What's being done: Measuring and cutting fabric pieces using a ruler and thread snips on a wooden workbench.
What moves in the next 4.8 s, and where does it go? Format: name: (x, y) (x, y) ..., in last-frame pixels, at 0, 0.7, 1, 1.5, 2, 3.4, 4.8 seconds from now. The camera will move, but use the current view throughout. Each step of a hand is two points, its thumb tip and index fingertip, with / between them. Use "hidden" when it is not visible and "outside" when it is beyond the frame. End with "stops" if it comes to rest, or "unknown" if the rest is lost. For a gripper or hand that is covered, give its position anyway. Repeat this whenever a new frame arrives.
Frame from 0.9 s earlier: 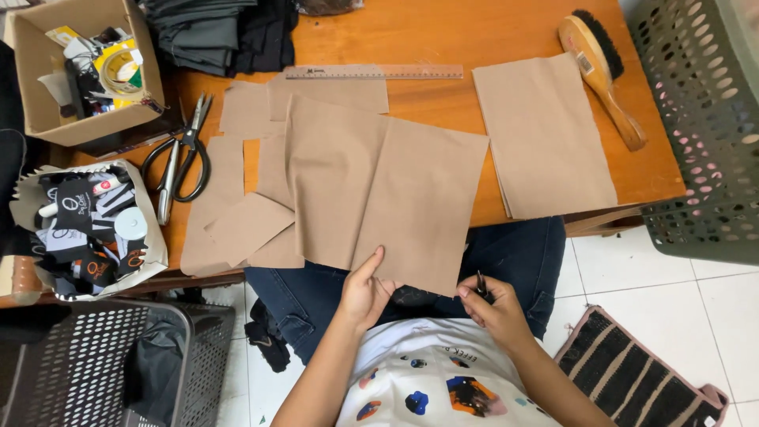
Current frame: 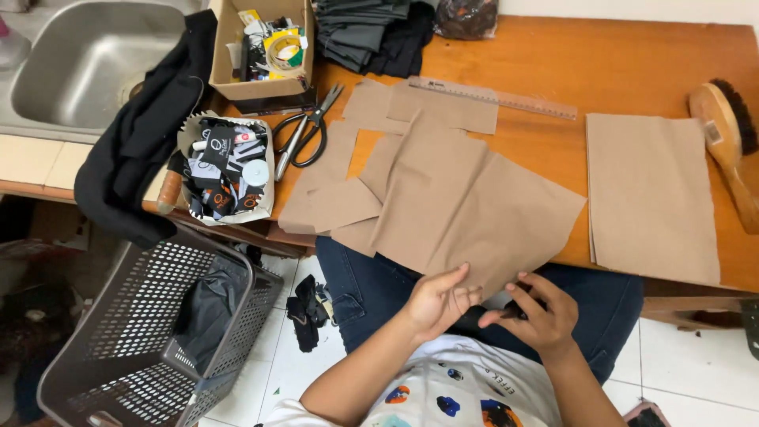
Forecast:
large tan fabric piece: (474, 211) (523, 285) (544, 309) (543, 311) (552, 318) (540, 306) (511, 285)
black thread snips: (512, 311) hidden hidden hidden hidden hidden (542, 227)
tan fabric offcut: (359, 199) (367, 194) (367, 177) (387, 157) (380, 127) (358, 116) (338, 135)
left hand: (467, 266)/(490, 269) (434, 232)/(420, 192) (431, 196)/(421, 164) (389, 156)/(377, 149) (361, 123)/(363, 118) (356, 115)/(345, 97) (494, 344)/(491, 331)
right hand: (479, 323)/(510, 286) (671, 367)/(669, 337) (623, 363)/(624, 342) (614, 365)/(603, 323) (614, 368)/(609, 328) (589, 346)/(588, 312) (530, 199)/(544, 224)

